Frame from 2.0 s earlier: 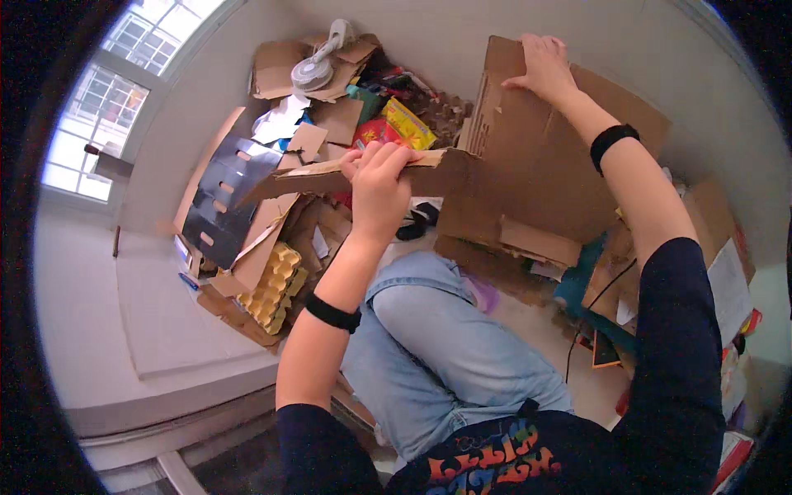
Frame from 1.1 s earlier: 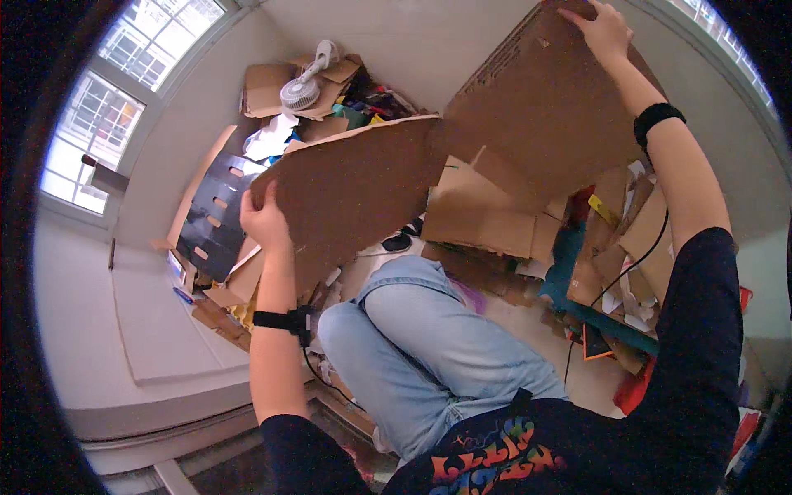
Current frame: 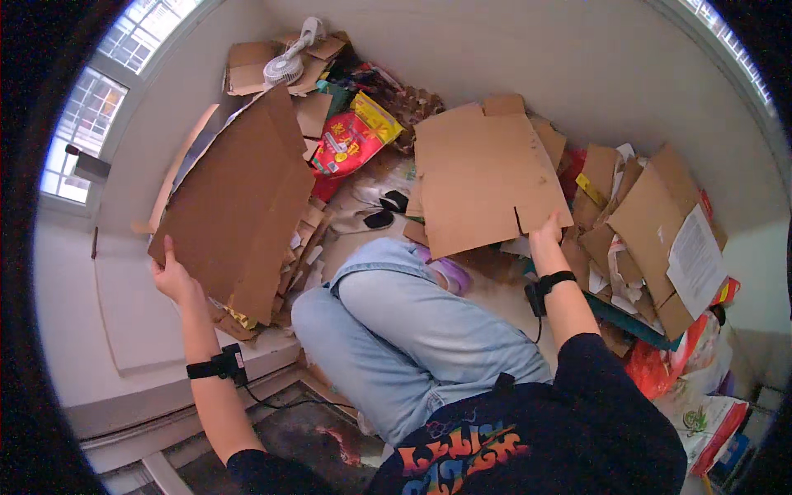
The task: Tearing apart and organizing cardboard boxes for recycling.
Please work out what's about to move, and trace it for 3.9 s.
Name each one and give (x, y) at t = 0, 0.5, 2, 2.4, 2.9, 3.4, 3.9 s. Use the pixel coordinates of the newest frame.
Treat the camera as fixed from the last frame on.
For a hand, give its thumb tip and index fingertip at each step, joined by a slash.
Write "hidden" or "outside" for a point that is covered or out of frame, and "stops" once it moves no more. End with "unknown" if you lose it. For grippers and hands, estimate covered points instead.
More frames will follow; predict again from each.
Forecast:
large brown cardboard half with slotted flaps: (485, 177) (491, 185) (505, 177) (523, 167) (534, 169) (503, 164) (497, 156)
large brown cardboard half with ragged edge: (241, 204) (269, 191) (287, 169) (292, 172) (294, 165) (292, 181) (297, 191)
left hand: (167, 238)/(164, 238) (176, 212)/(170, 209) (190, 188)/(186, 183) (192, 195)/(188, 190) (204, 189)/(200, 183) (198, 199)/(193, 194) (204, 205)/(200, 200)
right hand: (559, 207)/(551, 208) (547, 236)/(538, 236) (564, 228)/(560, 228) (605, 169)/(608, 169) (617, 169)/(623, 167) (470, 223)/(475, 187) (493, 212)/(483, 189)

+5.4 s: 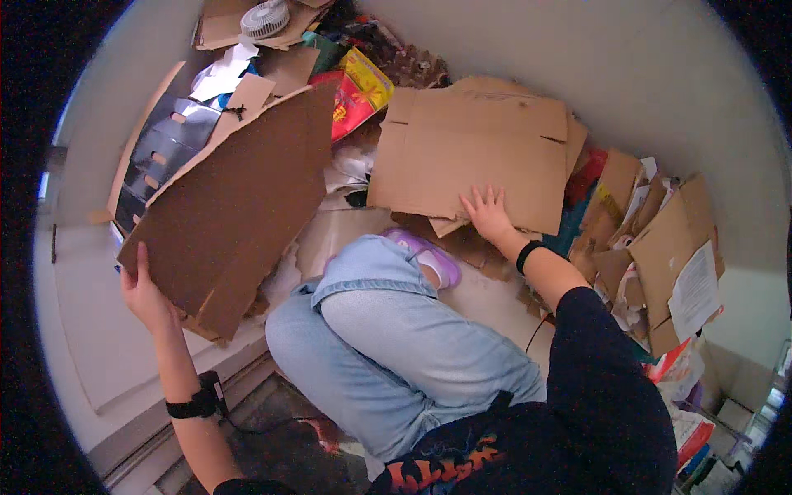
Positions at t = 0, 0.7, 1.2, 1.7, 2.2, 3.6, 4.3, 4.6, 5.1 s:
large brown cardboard half with slotted flaps: (473, 155) (485, 159) (505, 143) (588, 170) (588, 170) hidden hidden hidden hidden
large brown cardboard half with ragged edge: (235, 210) (238, 194) (209, 155) (309, 26) (507, 64) (503, 145) (496, 128) (519, 115) (526, 109)
smaller flattened brown cardboard piece: (445, 225) (445, 225) (445, 225) (445, 225) (445, 225) (445, 225) (416, 171) (431, 149) (456, 167)
left hand: (140, 250)/(137, 242) (128, 241)/(124, 233) (66, 268)/(62, 254) unknown
right hand: (477, 213)/(463, 195) (484, 229)/(489, 209) (450, 214)/(464, 172) (523, 123)/(488, 115) (532, 153)/(517, 151) (504, 199)/(503, 220) (524, 189)/(514, 184) (553, 180)/(543, 172) (566, 180)/(555, 173)

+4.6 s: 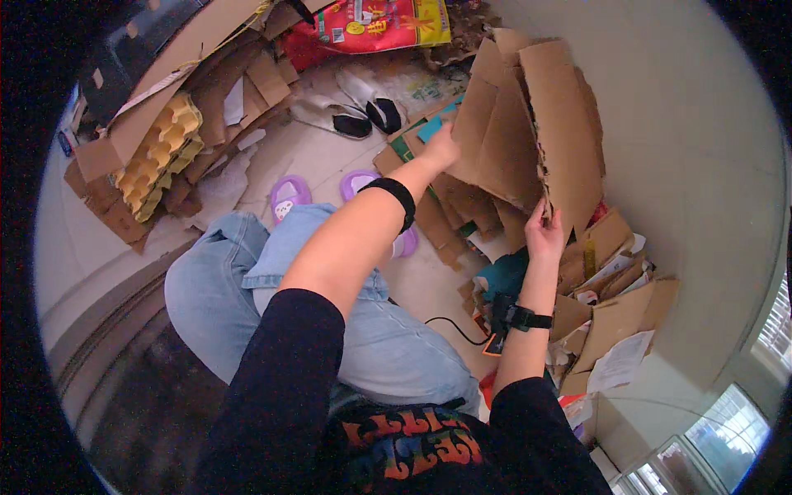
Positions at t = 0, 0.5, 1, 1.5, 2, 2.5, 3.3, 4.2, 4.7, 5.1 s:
large brown cardboard half with ragged edge: (563, 134) (576, 135) (541, 139) (531, 146) (517, 142) (515, 138) (519, 147) stops
smaller flattened brown cardboard piece: (493, 130) (505, 166) (481, 161) (481, 161) hidden hidden hidden hidden hidden hidden
left hand: (458, 145)/(453, 134) (452, 131)/(457, 115) (437, 134)/(432, 137) (460, 102)/(444, 93) (441, 115)/(431, 103) (422, 125)/(416, 117) (410, 126)/(409, 121) (423, 108)/(405, 95) (449, 85)/(437, 85) outside
right hand: (558, 210)/(553, 197) (572, 219)/(566, 207) (539, 210)/(531, 199) (511, 214)/(495, 206) (520, 204)/(559, 197) (484, 205)/(536, 200) (496, 171)/(545, 162) (513, 152)/(553, 144) (518, 152)/(556, 146) (553, 137)/(573, 133)

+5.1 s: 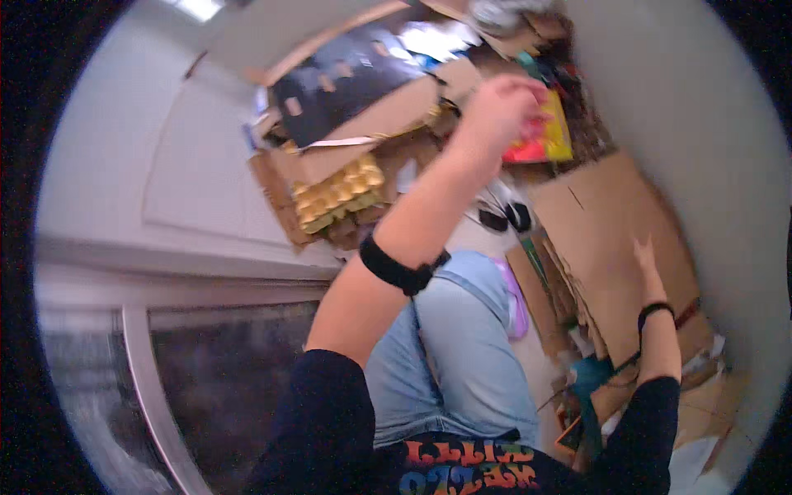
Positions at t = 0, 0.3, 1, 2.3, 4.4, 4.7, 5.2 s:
knotted white, yellow and black cord: (415, 124) (415, 124) (415, 124) (381, 148) (362, 12) (339, 9) (324, 23)
left hand: (537, 102)/(545, 95) (424, 155)/(438, 143) (401, 152)/(406, 143) (363, 142)/(363, 135) (402, 137)/(419, 145) (349, 134)/(360, 127) (330, 142)/(337, 135)
right hand: (630, 235)/(648, 230) (556, 167)/(555, 159) (378, 124)/(376, 133) (392, 172)/(394, 157) outside/(346, 9) (313, 1)/(321, 6) (297, 20)/(317, 20)

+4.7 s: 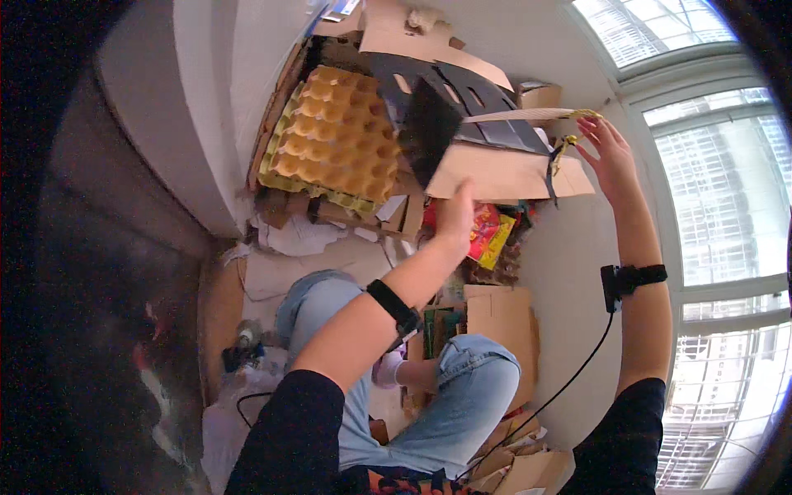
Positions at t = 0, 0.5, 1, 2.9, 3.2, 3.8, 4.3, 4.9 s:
glossy black flattened box with handle holes: (468, 121) (474, 120) (494, 115) (529, 151) (517, 145) (491, 132) (495, 127) (468, 119)
knotted white, yellow and black cord: (572, 115) (571, 117) (595, 116) (589, 187) (592, 196) (582, 165) (575, 174) (501, 240)
left hand: (470, 181)/(473, 180) (457, 171)/(455, 166) (458, 178)/(454, 171) (521, 237)/(531, 199) (522, 228)/(522, 189) (487, 193)/(484, 173) (494, 197)/(490, 180) (471, 190)/(452, 158)
right hand: (600, 121)/(587, 117) (593, 122)/(585, 128) (610, 125)/(603, 124) (604, 195)/(603, 184) (611, 207)/(616, 203) (582, 197)/(587, 197) (579, 174)/(585, 188) (504, 260)/(509, 248)

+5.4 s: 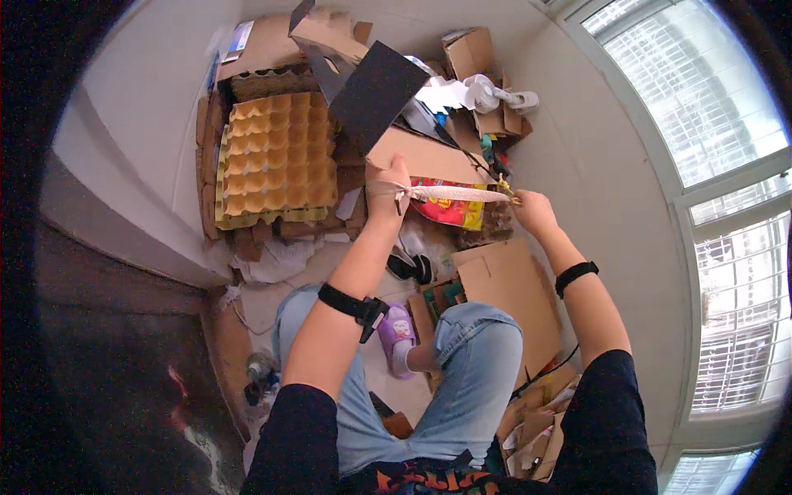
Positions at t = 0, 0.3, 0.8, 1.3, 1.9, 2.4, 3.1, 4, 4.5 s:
glossy black flattened box with handle holes: (384, 105) (396, 112) (403, 105) (398, 99) (381, 105) (370, 101) (371, 99) (359, 104) (380, 99)
knotted white, yellow and black cord: (476, 194) (461, 188) (438, 187) (430, 182) (463, 175) (481, 190) (462, 192) (408, 187) (407, 209)
left hand: (399, 154)/(396, 147) (384, 156)/(384, 156) (367, 147)/(363, 146) (347, 142)/(345, 140) (368, 162)/(372, 160) (371, 160)/(376, 160) (380, 159)/(393, 157) (368, 158)/(373, 154) (393, 167)/(394, 164)
right hand: (514, 203)/(515, 198) (510, 190)/(512, 188) (503, 168)/(506, 167) (499, 158)/(491, 171) (533, 179)/(521, 181) (502, 226)/(487, 228) (484, 224)/(472, 193) (463, 175)/(449, 174) (445, 173)/(434, 172)

